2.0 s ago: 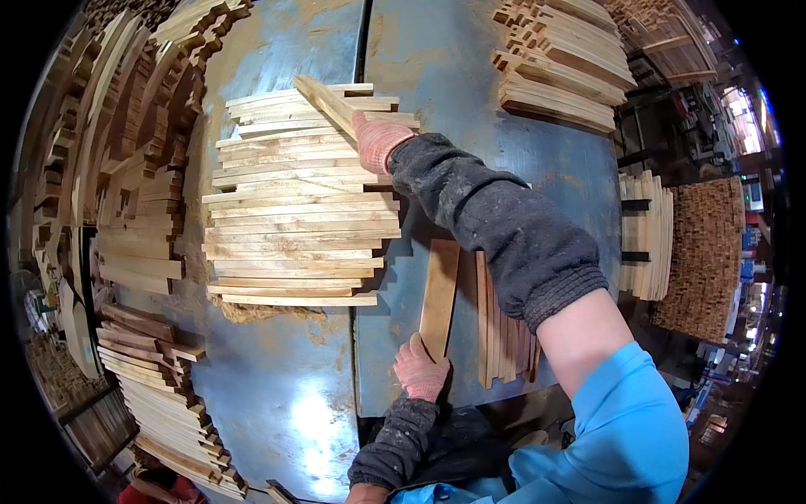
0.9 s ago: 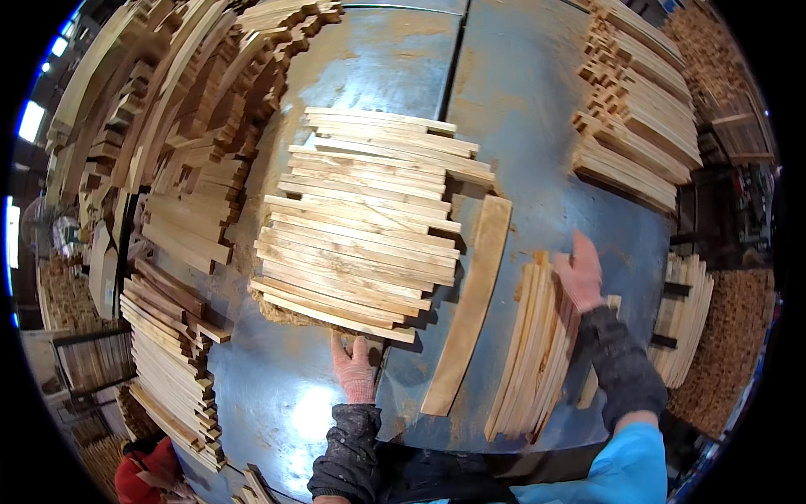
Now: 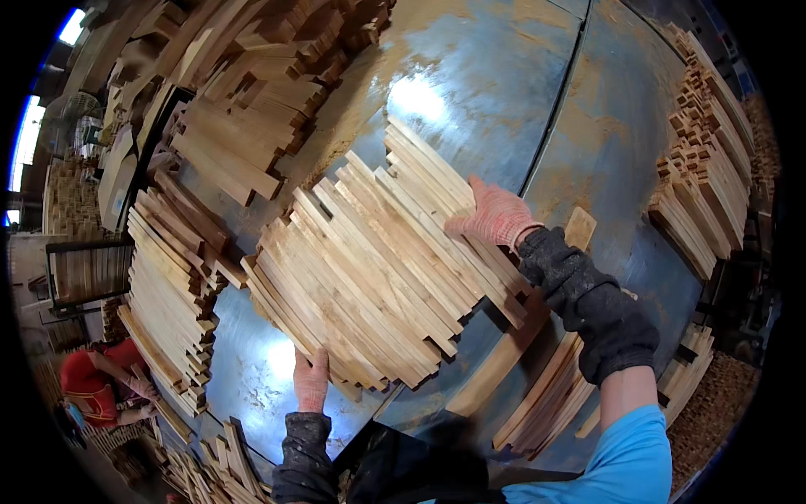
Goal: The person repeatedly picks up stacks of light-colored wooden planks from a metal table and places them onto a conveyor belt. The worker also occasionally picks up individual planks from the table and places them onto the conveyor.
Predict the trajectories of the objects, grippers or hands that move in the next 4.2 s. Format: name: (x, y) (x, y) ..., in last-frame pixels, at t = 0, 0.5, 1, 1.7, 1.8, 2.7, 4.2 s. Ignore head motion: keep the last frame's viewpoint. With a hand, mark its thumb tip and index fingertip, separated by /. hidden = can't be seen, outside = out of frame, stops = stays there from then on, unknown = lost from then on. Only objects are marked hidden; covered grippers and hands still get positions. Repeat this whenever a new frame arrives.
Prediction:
wide batch of pale wooden planks: (384, 265) (372, 272) (376, 275) (382, 300) (375, 318) (241, 486) outside
left hand: (323, 349)/(305, 337) (328, 342)/(296, 330) (336, 340)/(306, 321) (335, 376)/(309, 341) (333, 394)/(298, 357) outside outside
right hand: (453, 229)/(478, 181) (442, 215)/(470, 173) (458, 207)/(472, 199) (486, 247)/(478, 234) (485, 265)/(475, 248) (272, 485)/(253, 456) outside

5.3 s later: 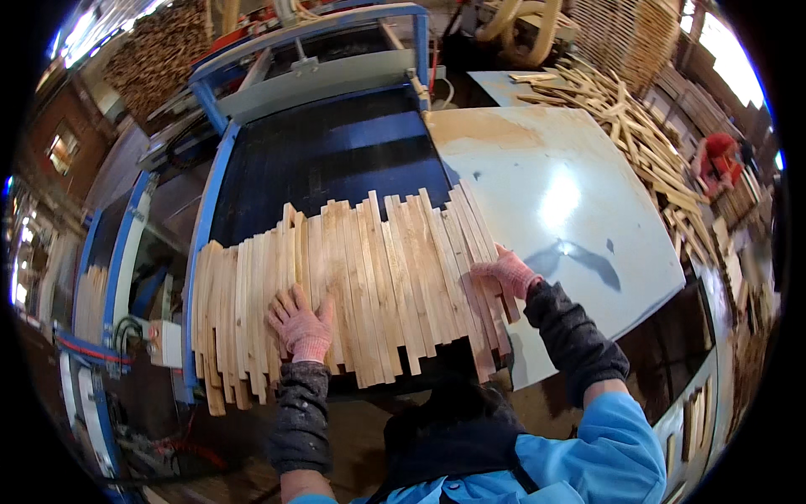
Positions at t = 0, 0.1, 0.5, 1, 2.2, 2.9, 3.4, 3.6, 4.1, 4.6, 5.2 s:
wide batch of pale wooden planks: (384, 287) (390, 281) (401, 282) (380, 285) (380, 285) hidden hidden hidden hidden hidden hidden
wide flat tan board: hidden hidden hidden hidden hidden (711, 407) (711, 407) (711, 407) (711, 407) (718, 396) (717, 385)
small bunch of pale planks: (485, 252) (489, 252) (499, 263) (517, 266) (526, 281) stops
left hand: (328, 302)/(293, 285) (331, 300)/(295, 283) (311, 302)/(279, 284) (188, 337)/(156, 333) (431, 422)/(424, 408) (505, 399)/(493, 399) (571, 353)/(559, 356) (625, 358)/(616, 359) (637, 324)/(631, 319) (660, 302)/(658, 302) (696, 296)/(690, 296)
right hand: (474, 270)/(477, 252) (476, 271)/(481, 253) (491, 267)/(496, 253) (518, 257)/(536, 229) (464, 410)/(462, 396) (565, 459)/(559, 461) (596, 440)/(594, 442) (607, 442)/(606, 441) (671, 382)/(663, 384) (697, 381)/(690, 401) (697, 379)/(695, 396)

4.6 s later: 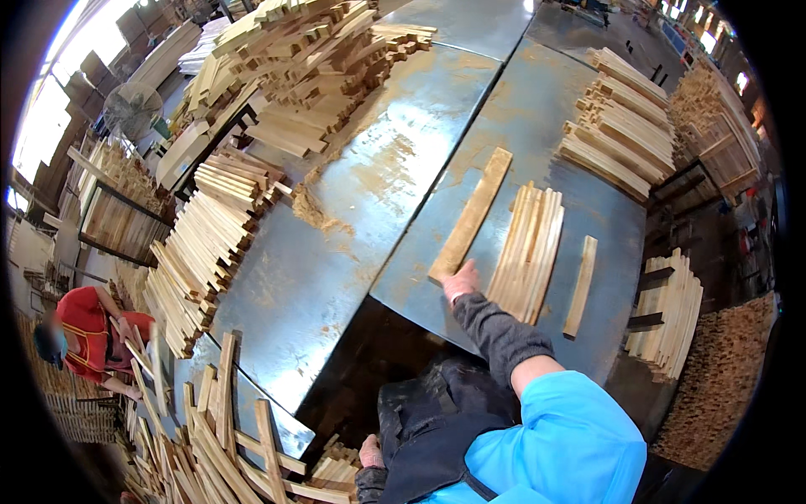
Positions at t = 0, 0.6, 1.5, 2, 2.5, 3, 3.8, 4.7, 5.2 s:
wide flat tan board: (472, 214) (443, 207) stops
bundle of yellowish planks: (227, 184) (227, 184) (218, 183) (211, 179) (210, 185) (232, 211) (556, 345) (709, 327) (697, 321)
few amber-streaked planks: hidden (180, 271) (180, 271) (180, 271) (175, 275) (205, 280) (467, 281) (514, 263) (516, 262)
left hand: (373, 437)/(376, 442) (316, 381)/(319, 380) (276, 265)/(276, 263) (279, 212)/(268, 222) (200, 288)/(183, 301) (227, 308)/(226, 309) (442, 362)/(440, 337) (504, 325)/(489, 302) (507, 332)/(490, 310)
right hand: (441, 274)/(473, 261) (431, 264)/(456, 244) (255, 196)/(268, 167) (240, 208)/(244, 179) (238, 205)/(237, 180) (249, 236)/(264, 214) (538, 382)/(550, 358) (692, 351)/(704, 344) (676, 351)/(691, 342)

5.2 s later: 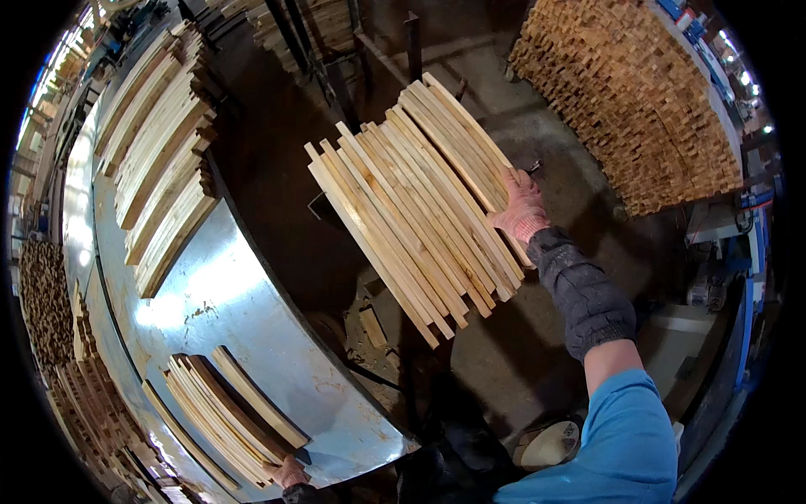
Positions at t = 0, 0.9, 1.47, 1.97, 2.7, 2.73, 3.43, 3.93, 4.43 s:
bundle of yellowish planks: (469, 161) (491, 173) (480, 166) (489, 175) hidden hidden hidden hidden hidden
left hand: (288, 457)/(264, 457) (289, 458)/(266, 459) (340, 464)/(323, 454) (385, 489)/(383, 485) outside outside outside outside outside
right hand: (494, 218)/(510, 169) (515, 224)/(523, 173) (506, 230)/(531, 198) (496, 350)/(500, 342) (320, 500)/(318, 487) (317, 502)/(316, 491) outside/(221, 493) (175, 476)/(163, 459) (178, 475)/(167, 462)

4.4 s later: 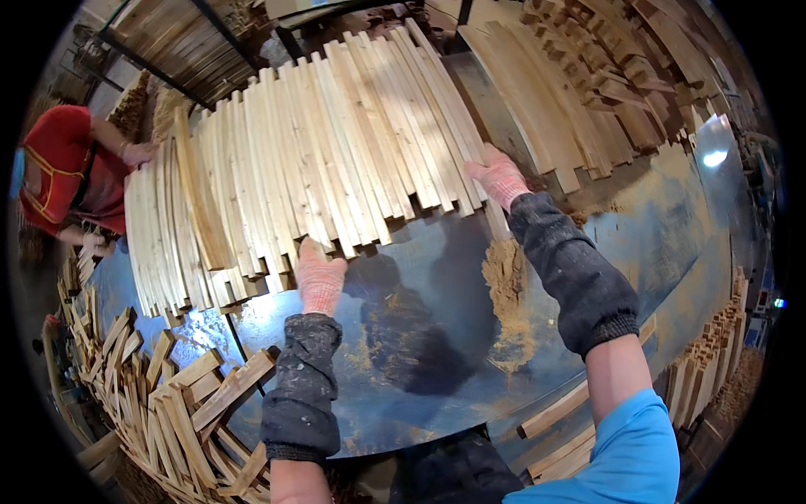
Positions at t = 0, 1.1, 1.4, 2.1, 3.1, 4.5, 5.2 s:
batch of cream wooden planks: (384, 141) (457, 282) (459, 295) (449, 316) outside outside outside
left hand: (340, 256)/(309, 238) (407, 405)/(392, 392) (383, 356)/(353, 330) (411, 361)/(387, 327) outside outside outside
right hand: (469, 168)/(490, 142) (545, 350)/(548, 313) (547, 279)/(550, 275) (537, 264)/(539, 262) outside outside outside

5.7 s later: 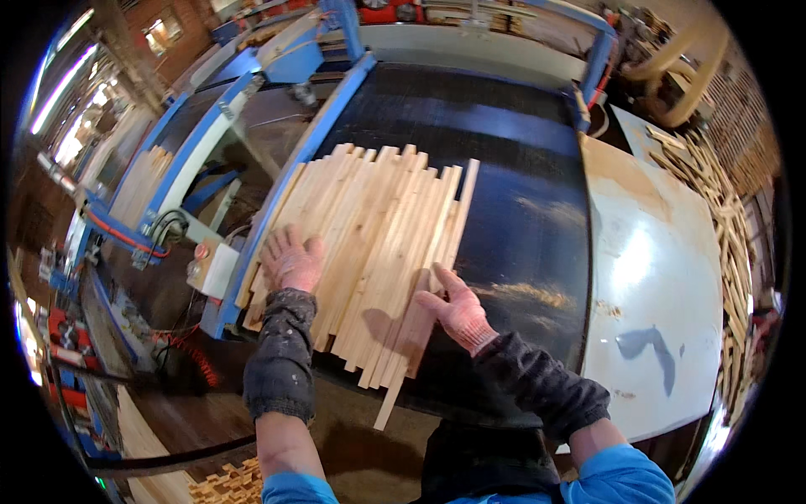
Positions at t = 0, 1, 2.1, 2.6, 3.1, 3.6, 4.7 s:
left hand: (311, 241)/(283, 229) (618, 481)/(619, 474) (680, 450)/(676, 448) (700, 440)/(697, 437) (720, 416)/(719, 404) (724, 399)/(723, 390) (728, 399)/(730, 386)
right hand: (415, 295)/(430, 268) outside/(593, 494) (657, 482)/(652, 479) (688, 466)/(683, 464) (708, 453)/(702, 454) unknown

